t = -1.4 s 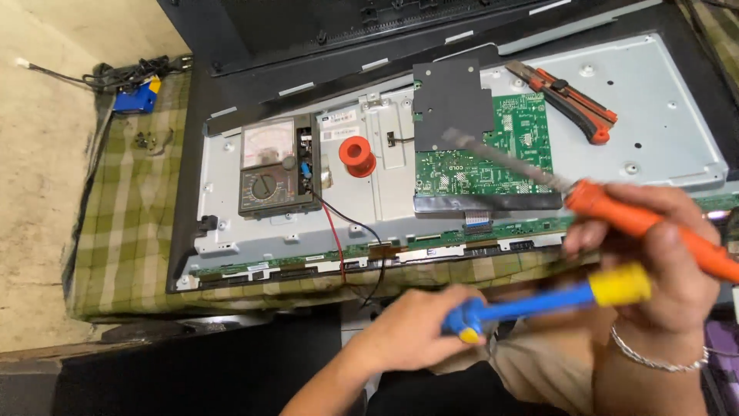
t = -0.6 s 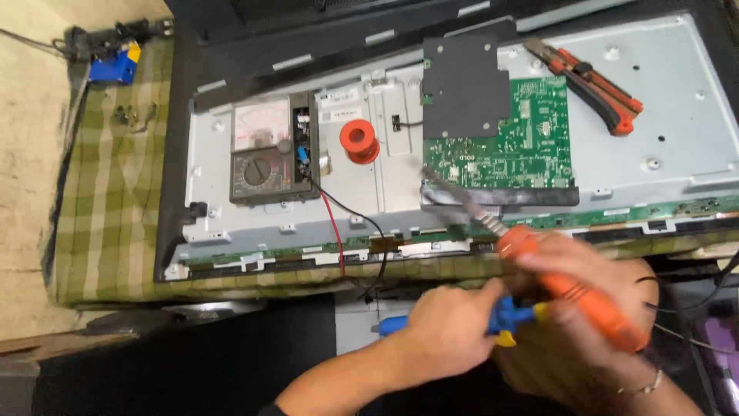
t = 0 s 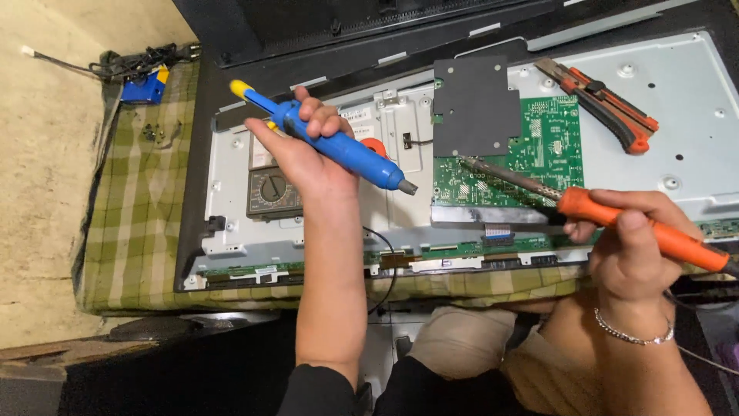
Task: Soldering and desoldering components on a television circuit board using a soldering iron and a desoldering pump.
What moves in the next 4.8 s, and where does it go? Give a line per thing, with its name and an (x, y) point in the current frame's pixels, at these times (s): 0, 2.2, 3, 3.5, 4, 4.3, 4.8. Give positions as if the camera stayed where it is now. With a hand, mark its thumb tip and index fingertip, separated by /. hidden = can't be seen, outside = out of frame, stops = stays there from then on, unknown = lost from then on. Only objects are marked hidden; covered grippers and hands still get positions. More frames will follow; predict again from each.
blue and yellow desoldering pump: (327, 139) (384, 314) (248, 242) (321, 175) stops
black multimeter probe with lead: (390, 283) (390, 283) (623, 249) (489, 262) (496, 256) stops
left hand: (245, 122)/(298, 91) (405, 318)/(390, 310) (170, 224)/(211, 209) (244, 143)/(291, 136) (240, 149)/(285, 142) stops
right hand: (628, 211)/(602, 200) (664, 249)/(632, 240) (631, 226)/(614, 293) (473, 267)/(462, 232) (469, 247)/(459, 221) stops

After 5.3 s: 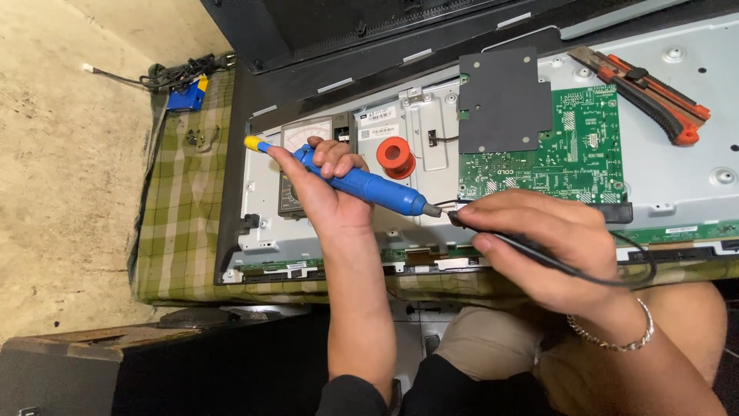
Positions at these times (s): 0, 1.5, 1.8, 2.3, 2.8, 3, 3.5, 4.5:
blue and yellow desoldering pump: (342, 176) (341, 170) (333, 174) (337, 171) (337, 172) (339, 173) (328, 177) (310, 184)
black multimeter probe with lead: (514, 243) (453, 208) (476, 216) (469, 201) (472, 200) (480, 201) (490, 211) (482, 233)
left hand: (268, 150)/(310, 145) (281, 149)/(319, 138) (269, 160)/(307, 143) (275, 155)/(312, 139) (274, 158)/(312, 141) (271, 153)/(311, 141) (261, 155)/(295, 140) (241, 162)/(281, 145)
right hand: (475, 236)/(465, 219) (471, 193)/(449, 197) (457, 203)/(448, 195) (456, 196)/(446, 195) (455, 197)/(448, 201) (455, 200)/(446, 202) (454, 209)/(442, 213) (432, 231)/(430, 223)

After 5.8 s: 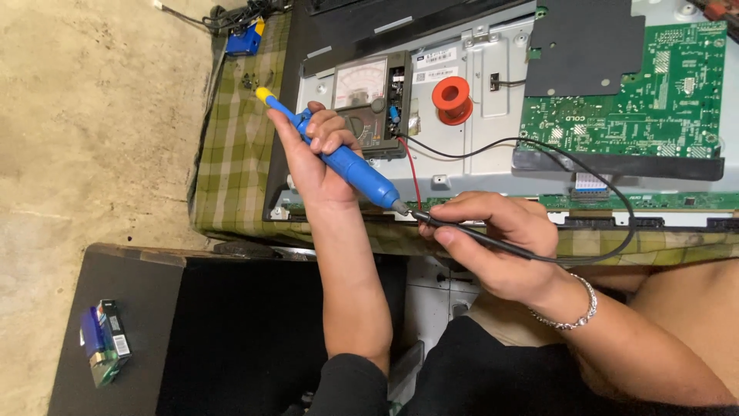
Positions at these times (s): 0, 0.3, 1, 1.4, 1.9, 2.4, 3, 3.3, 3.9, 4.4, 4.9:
blue and yellow desoldering pump: (331, 151) (329, 147) (324, 145) (321, 134) (317, 207) (519, 107) (465, 90) (370, 156) (376, 286) (493, 303) (465, 198)
black multimeter probe with lead: (473, 235) (482, 208) (480, 227) (477, 215) (456, 235) (558, 217) (519, 227) (476, 260) (449, 239) (432, 227) (432, 227)
left hand: (272, 112)/(313, 105) (268, 109)/(310, 100) (262, 107)/(303, 98) (259, 96)/(303, 85) (348, 230)/(337, 201) (379, 181)/(385, 175) (407, 180)/(405, 176) (377, 278)/(358, 297) (417, 319)/(397, 301) (487, 333)/(506, 313) (448, 191)/(496, 200)
right hand: (439, 230)/(437, 217) (450, 211)/(443, 205) (446, 224)/(441, 211) (448, 211)/(440, 203) (416, 224)/(415, 238) (492, 189)/(480, 149) (492, 211)/(473, 167) (455, 246)/(434, 205) (515, 330)/(516, 334) (602, 255)/(510, 212) outside/(668, 171)

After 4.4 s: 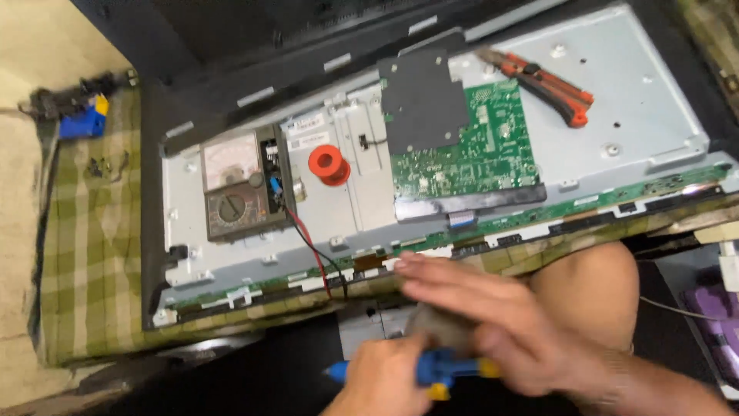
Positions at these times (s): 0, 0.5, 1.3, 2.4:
blue and yellow desoldering pump: (416, 369) (363, 272) (403, 371) (224, 203)
left hand: (421, 386)/(432, 358) (344, 271)/(392, 264) (409, 396)/(395, 359) (122, 175)/(189, 154)
right hand: (486, 335)/(404, 290) (621, 249)/(515, 220) (477, 326)/(403, 290) (432, 328)/(402, 287)

